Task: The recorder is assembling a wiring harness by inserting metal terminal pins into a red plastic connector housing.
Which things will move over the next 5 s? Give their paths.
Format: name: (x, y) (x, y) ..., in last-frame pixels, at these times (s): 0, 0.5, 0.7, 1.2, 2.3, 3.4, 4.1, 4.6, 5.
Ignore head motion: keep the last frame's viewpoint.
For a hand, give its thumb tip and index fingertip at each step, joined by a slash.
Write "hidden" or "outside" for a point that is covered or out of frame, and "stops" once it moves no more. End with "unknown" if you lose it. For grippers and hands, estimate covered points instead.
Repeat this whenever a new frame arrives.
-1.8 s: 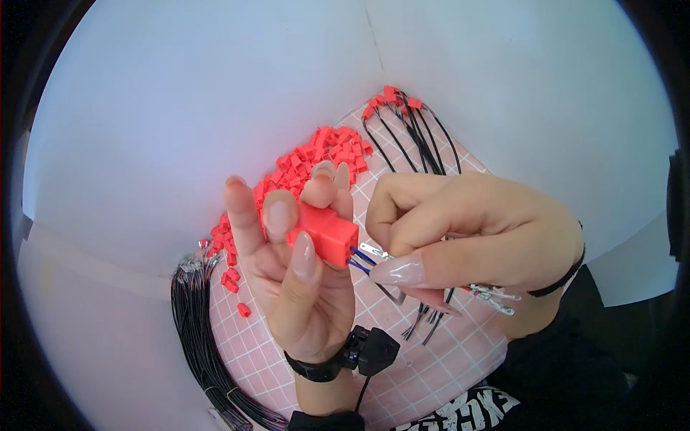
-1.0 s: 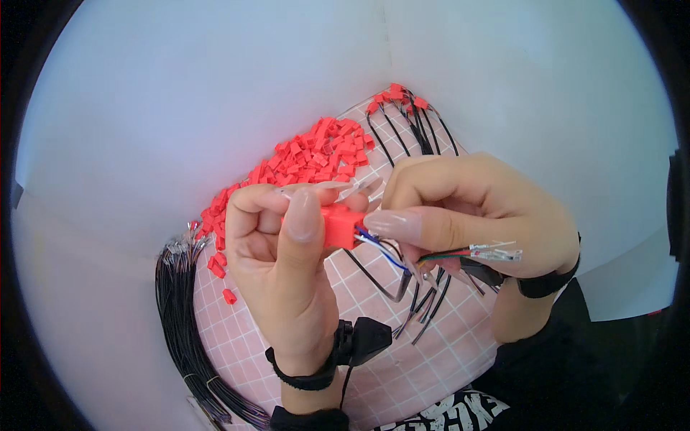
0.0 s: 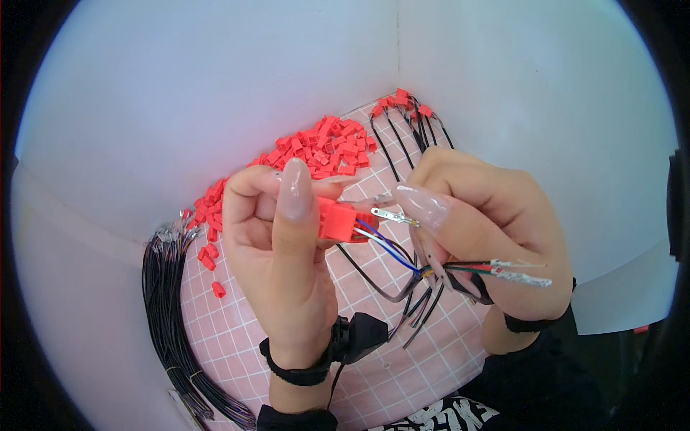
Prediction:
red connector housing: (330, 220) (338, 219) (346, 218) (343, 227) (306, 253) (313, 226) (301, 211) (342, 211) (331, 203)
black cable with colored wires and metal pins: (419, 273) (434, 259) (434, 263) (426, 262) (416, 267) (383, 271) (372, 285) (416, 271) (409, 272)
left hand: (290, 183)/(284, 178) (286, 238)/(268, 203) (316, 228)/(246, 207) (336, 244)/(290, 260) (265, 308)/(257, 224) (269, 229)/(237, 252) (217, 213)/(255, 130) (282, 206)/(311, 162) (278, 211)/(313, 166)
right hand: (431, 214)/(428, 252) (447, 189)/(442, 263) (429, 198)/(428, 261) (401, 215)/(399, 234) (363, 239)/(364, 238) (374, 258)/(382, 256) (363, 235)/(382, 253) (423, 200)/(422, 248) (415, 230)/(436, 273)

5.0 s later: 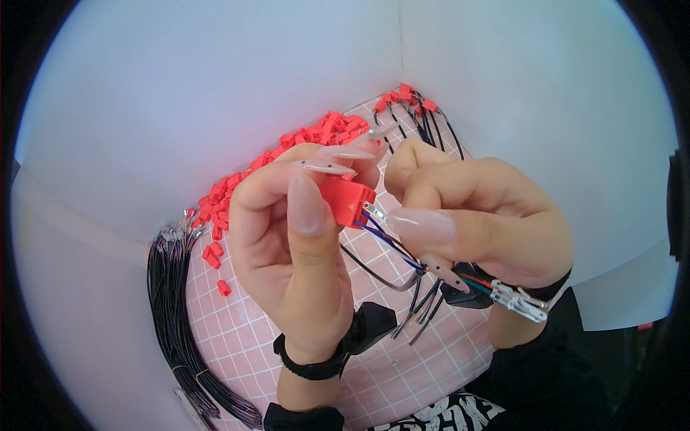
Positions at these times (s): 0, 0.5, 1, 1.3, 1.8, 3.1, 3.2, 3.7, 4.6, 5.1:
red connector housing: (340, 199) (358, 207) (356, 217) (359, 222) (357, 210) (355, 217) (334, 215) (338, 207) (332, 179) (310, 215)
black cable with colored wires and metal pins: (419, 269) (425, 259) (444, 258) (446, 276) (424, 281) (432, 274) (406, 276) (416, 259) (414, 251) (380, 273)
left hand: (285, 208)/(320, 161) (320, 217)/(320, 175) (353, 270)/(303, 208) (354, 248)/(300, 174) (291, 239)/(359, 181) (381, 252)/(337, 178) (364, 237)/(326, 177) (310, 180)/(320, 173) (320, 163)/(338, 163) (312, 174)/(342, 195)
right hand: (426, 227)/(446, 271) (424, 206)/(445, 253) (437, 217)/(450, 247) (439, 250)/(440, 268) (412, 235)/(417, 259) (394, 230)/(409, 241) (382, 225)/(393, 234) (396, 247)/(401, 209) unknown

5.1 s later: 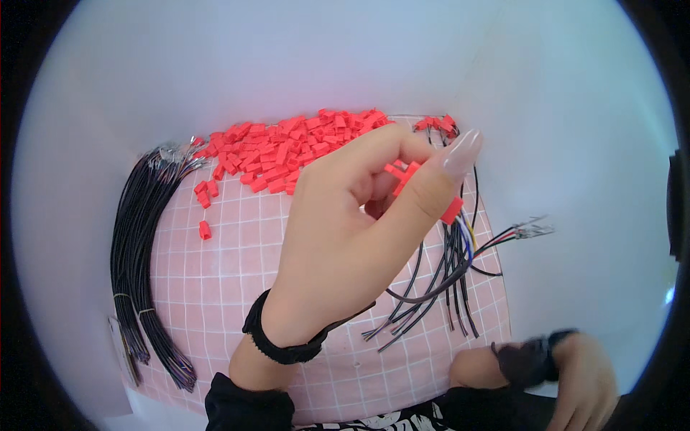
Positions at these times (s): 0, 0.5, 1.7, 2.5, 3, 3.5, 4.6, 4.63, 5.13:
red connector housing: (420, 189) (419, 195) (427, 196) (428, 195) (417, 185) (413, 187) (418, 182) (418, 184) (435, 206)
black cable with colored wires and metal pins: (469, 260) (469, 261) (457, 270) (459, 258) (455, 260) (458, 258) (466, 257) (465, 264) (465, 266)
left hand: (458, 155)/(449, 184) (456, 158)/(444, 184) (416, 138)/(430, 189) (415, 143)/(427, 190) (399, 136)/(428, 178) (396, 129)/(427, 174) (392, 118)/(435, 177) (387, 116)/(436, 177) (433, 128)/(452, 203)

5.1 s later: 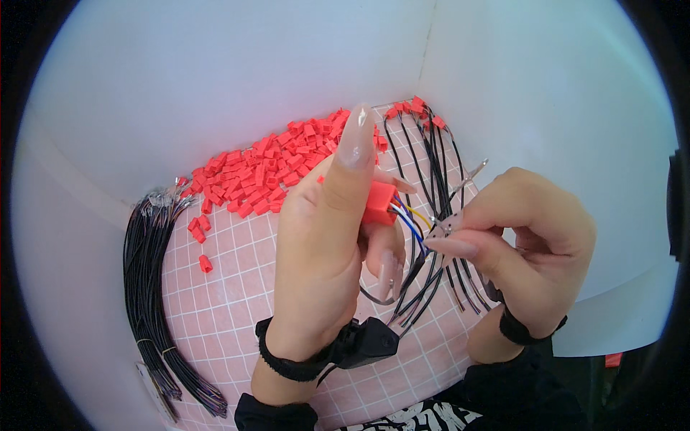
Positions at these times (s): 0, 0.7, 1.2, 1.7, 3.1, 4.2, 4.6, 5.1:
red connector housing: (374, 201) (370, 220) (392, 226) (385, 222) (413, 223) (430, 227) (433, 221) (436, 214)
black cable with colored wires and metal pins: (423, 256) (408, 271) (431, 270) (431, 268) (457, 234) (468, 237) (470, 221) (466, 210)
left hand: (342, 127)/(401, 192) (317, 140)/(382, 212) (354, 152)/(404, 218) (336, 146)/(396, 200) (380, 158)/(411, 213) (393, 152)/(416, 210) (404, 155)/(421, 207) (414, 171)/(410, 197)
right hand: (453, 246)/(461, 234) (410, 303)/(424, 292) (420, 276)/(488, 223) (408, 298)/(449, 305) (456, 265)/(469, 237) (467, 275)/(479, 244) (464, 262)/(477, 228) (453, 259)/(468, 223)

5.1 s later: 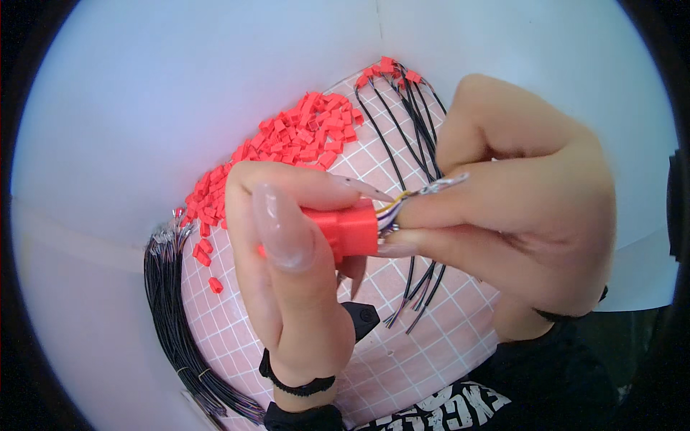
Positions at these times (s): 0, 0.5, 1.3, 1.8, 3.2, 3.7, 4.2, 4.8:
red connector housing: (336, 231) (274, 237) (280, 226) (292, 222) (308, 205) (320, 205) (310, 203) (316, 198)
black cable with colored wires and metal pins: (399, 204) (372, 206) (343, 197) (374, 206) (366, 164) (358, 158) (357, 237) (359, 200)
left hand: (234, 207)/(321, 204) (174, 211)/(271, 185) (181, 218)/(277, 171) (195, 200)/(304, 174) (201, 219)/(289, 145) (207, 189)/(304, 116) (195, 192)/(287, 108) (198, 182)/(302, 112)
right hand: (411, 263)/(415, 217) (395, 266)/(395, 208) (358, 216)/(394, 193) (362, 246)/(387, 202) (395, 176)/(420, 164) (361, 203)/(393, 159) (325, 176)/(372, 153) (329, 178)/(360, 146)

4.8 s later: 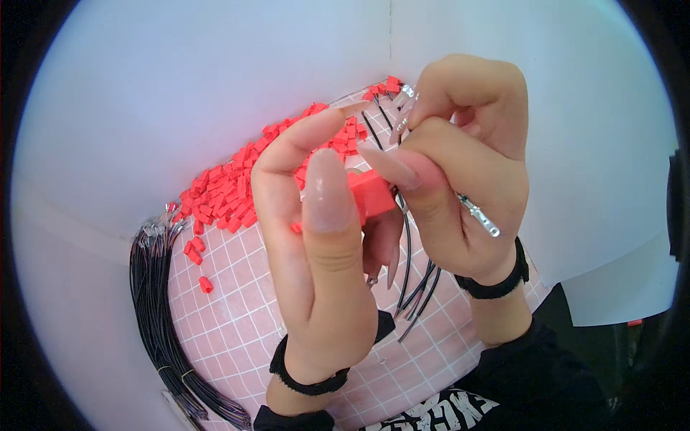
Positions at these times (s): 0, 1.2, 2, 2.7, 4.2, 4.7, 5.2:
red connector housing: (361, 197) (341, 185) (280, 199) (277, 200) (318, 210) (346, 298) (351, 270)
black cable with colored wires and metal pins: (401, 203) (380, 195) (369, 222) (382, 218) (456, 286) (450, 314) (435, 305)
left hand: (268, 165)/(342, 119) (255, 165)/(320, 107) (194, 172)/(275, 171) (215, 171)/(261, 162) (331, 249)/(314, 135) (388, 353)/(312, 242) (390, 331)/(320, 212)
right hand: (384, 180)/(397, 157) (373, 153)/(373, 142) (418, 170)/(379, 172) (450, 160)/(386, 150) (514, 302)/(463, 240) (441, 251)/(467, 239) (427, 276)/(447, 256)

